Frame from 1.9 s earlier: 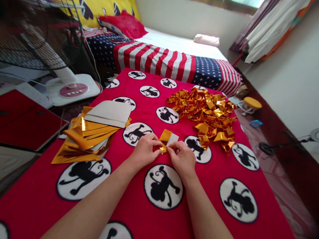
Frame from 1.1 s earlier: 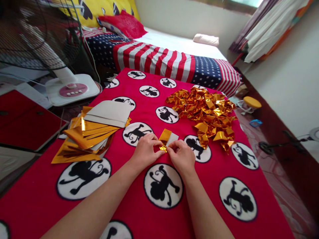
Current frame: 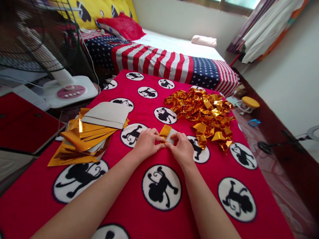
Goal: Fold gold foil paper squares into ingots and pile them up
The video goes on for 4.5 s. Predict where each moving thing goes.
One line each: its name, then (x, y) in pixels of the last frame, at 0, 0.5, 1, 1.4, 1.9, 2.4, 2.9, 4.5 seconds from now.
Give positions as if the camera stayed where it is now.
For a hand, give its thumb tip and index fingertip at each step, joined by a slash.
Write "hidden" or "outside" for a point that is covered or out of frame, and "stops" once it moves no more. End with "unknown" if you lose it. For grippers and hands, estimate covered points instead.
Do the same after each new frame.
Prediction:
gold foil paper sheet: (167, 135) (165, 133) (168, 135) (168, 135) (168, 134) (168, 134) (161, 135) (167, 147)
left hand: (166, 145)/(166, 142) (165, 145)/(166, 142) (165, 145)/(166, 142) (162, 144)/(166, 142) (160, 141)/(166, 141) (163, 142)/(166, 141) (161, 142)/(163, 143) (160, 137)/(162, 138)
right hand: (168, 142)/(172, 139) (171, 140)/(175, 138) (178, 142)/(180, 138) (167, 146)/(165, 147) (166, 146)/(161, 147) (170, 144)/(165, 141) (161, 135)/(162, 124) (167, 135)/(169, 138)

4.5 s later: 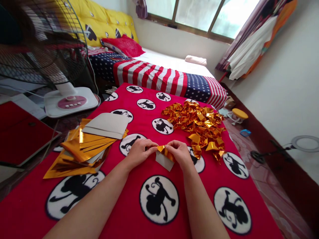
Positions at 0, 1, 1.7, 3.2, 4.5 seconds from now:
gold foil paper sheet: (165, 157) (161, 158) (156, 157) (164, 149) (164, 149)
left hand: (158, 148)/(160, 148) (158, 148)/(157, 151) (153, 145)/(152, 145) (160, 155)/(161, 156) (158, 156)/(157, 159)

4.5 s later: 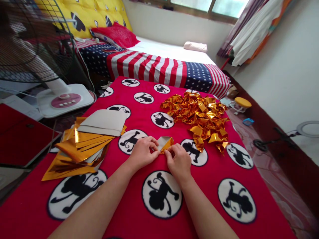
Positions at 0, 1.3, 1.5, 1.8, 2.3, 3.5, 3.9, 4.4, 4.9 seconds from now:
gold foil paper sheet: (165, 144) (165, 143) (165, 144) (165, 144) (166, 144) (164, 143) (164, 143) (157, 148) (159, 146)
left hand: (158, 151)/(158, 154) (160, 150)/(164, 148) (160, 151)/(164, 148) (159, 151)/(164, 147) (159, 150)/(164, 150) (156, 153)/(161, 154) (158, 156)/(154, 159) (146, 145)/(155, 148) (153, 155)/(160, 156)
right hand: (167, 150)/(169, 154) (167, 150)/(168, 152) (169, 151)/(169, 150) (171, 153)/(167, 153) (170, 156)/(164, 151) (166, 151)/(160, 153) (165, 152)/(160, 153) (168, 146)/(162, 153) (167, 154)/(163, 153)

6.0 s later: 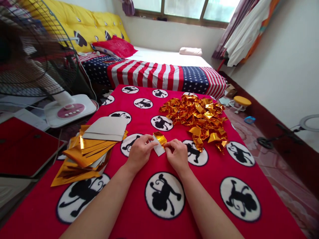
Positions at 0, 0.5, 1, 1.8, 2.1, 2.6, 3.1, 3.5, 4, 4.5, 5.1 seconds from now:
left hand: (151, 146)/(158, 144) (157, 150)/(160, 152) (159, 151)/(158, 153) (157, 149)/(156, 152) (158, 149)/(155, 152) (158, 151)/(156, 149) (158, 149)/(162, 147) (158, 150)/(162, 147) (158, 149)/(161, 147) (158, 149)/(161, 147) (146, 146)/(154, 145)
right hand: (168, 147)/(165, 148) (168, 153)/(163, 148) (166, 150)/(163, 150) (166, 150)/(163, 149) (166, 150)/(163, 149) (166, 150)/(163, 149) (166, 149)/(163, 149) (161, 151)/(164, 149) (162, 151)/(164, 149) (166, 152)/(164, 149) (165, 150)/(164, 149)

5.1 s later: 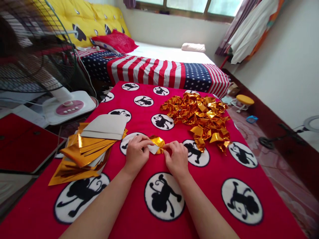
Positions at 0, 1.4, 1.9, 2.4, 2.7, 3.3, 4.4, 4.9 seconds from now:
left hand: (146, 145)/(154, 145) (152, 149)/(153, 149) (154, 153)/(153, 150) (155, 156)/(153, 150) (155, 153)/(153, 150) (152, 149)/(153, 150) (148, 152)/(155, 151) (152, 153)/(156, 152)
right hand: (166, 150)/(165, 148) (166, 156)/(163, 153) (165, 152)/(163, 153) (161, 157)/(164, 153) (165, 153)/(164, 153) (167, 154)/(164, 154) (164, 157)/(163, 155) (165, 154)/(162, 154)

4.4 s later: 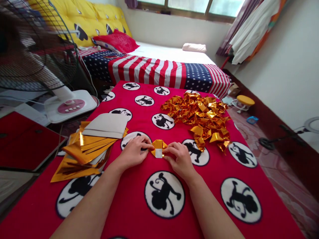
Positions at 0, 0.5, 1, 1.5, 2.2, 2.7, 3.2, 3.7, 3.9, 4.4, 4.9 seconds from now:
gold foil paper sheet: (159, 148) (158, 148) (160, 147) (159, 147) (159, 144) stops
left hand: (148, 150)/(155, 150) (153, 152)/(156, 151) (152, 151)/(157, 150) (155, 151)/(156, 150) (154, 146)/(154, 147) (153, 143)/(154, 145) (153, 144)/(152, 144) (153, 144)/(152, 143) (154, 142)/(152, 143) (153, 141)/(151, 142) (158, 142)/(158, 141)
right hand: (165, 156)/(163, 153) (165, 152)/(162, 153) (171, 152)/(166, 144) (169, 153)/(164, 147) (166, 146)/(165, 149) (166, 143)/(167, 146) (165, 143)/(167, 145) (166, 143)/(167, 142) (166, 142)/(168, 143) (164, 142)/(164, 141) (165, 141)/(163, 143)

